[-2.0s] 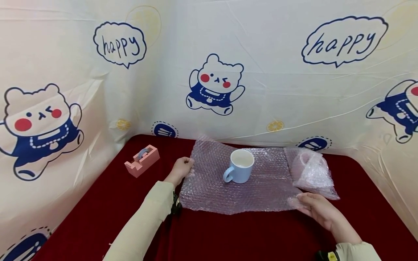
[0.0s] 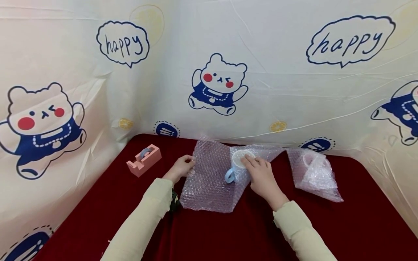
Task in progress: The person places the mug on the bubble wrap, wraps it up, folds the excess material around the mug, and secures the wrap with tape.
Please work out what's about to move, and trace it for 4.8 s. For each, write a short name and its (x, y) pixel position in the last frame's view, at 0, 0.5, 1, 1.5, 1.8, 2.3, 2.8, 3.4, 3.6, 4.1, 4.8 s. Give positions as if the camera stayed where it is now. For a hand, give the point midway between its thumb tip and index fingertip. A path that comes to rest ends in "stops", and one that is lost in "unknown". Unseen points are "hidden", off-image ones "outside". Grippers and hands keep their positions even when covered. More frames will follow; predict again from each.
bubble wrap sheet: (225, 175) (225, 175) (226, 173) (226, 173) (227, 173) (230, 175) (233, 178) (235, 178) (235, 178) (237, 177) (238, 176)
left hand: (188, 161) (189, 161) (194, 154) (200, 148) (204, 146) (220, 149) (231, 155) (237, 164) (237, 161) (234, 157) (231, 156)

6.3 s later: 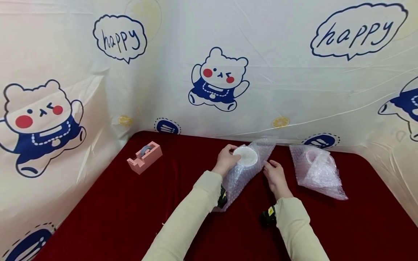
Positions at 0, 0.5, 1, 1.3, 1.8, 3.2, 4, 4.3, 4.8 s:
bubble wrap sheet: (242, 172) (243, 171) (243, 170) (243, 171) (241, 171) (241, 173) (238, 175) (236, 176) (234, 178)
left hand: (233, 153) (233, 152) (233, 152) (233, 152) (234, 152) (233, 152) (230, 148) (227, 151) (219, 164)
right hand: (263, 161) (261, 161) (257, 158) (255, 158) (254, 156) (249, 147) (246, 147) stops

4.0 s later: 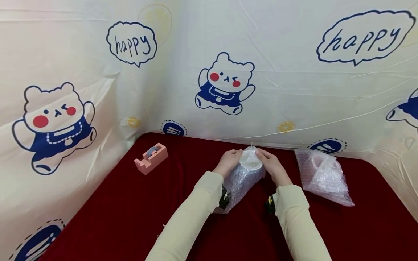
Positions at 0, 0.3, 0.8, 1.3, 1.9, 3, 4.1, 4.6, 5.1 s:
left hand: (235, 151) (232, 154) (224, 167) (221, 182) (221, 182) (226, 171) (235, 164) (237, 161) (237, 161)

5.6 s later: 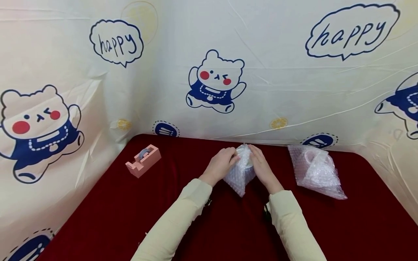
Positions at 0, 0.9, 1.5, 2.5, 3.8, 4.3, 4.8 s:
left hand: (233, 159) (232, 157) (231, 155) (134, 153) (129, 159) (131, 163) unknown
right hand: (244, 148) (236, 154) stops

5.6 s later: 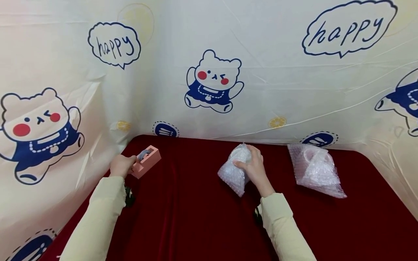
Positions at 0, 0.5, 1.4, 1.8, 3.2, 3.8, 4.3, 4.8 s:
piece of clear tape: hidden hidden (129, 162) (127, 166) (127, 169) (124, 169) (124, 168) (117, 169)
left hand: (128, 163) (127, 162) (121, 161) (117, 165) (116, 171) (117, 171) (117, 170) (111, 170)

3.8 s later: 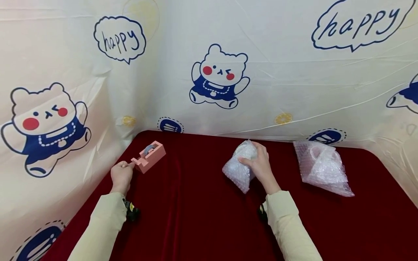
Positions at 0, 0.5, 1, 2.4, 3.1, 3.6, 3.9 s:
piece of clear tape: (130, 164) (129, 164) (123, 164) (228, 153) (241, 153) stops
left hand: (122, 166) (123, 165) (116, 165) (222, 157) (238, 156) stops

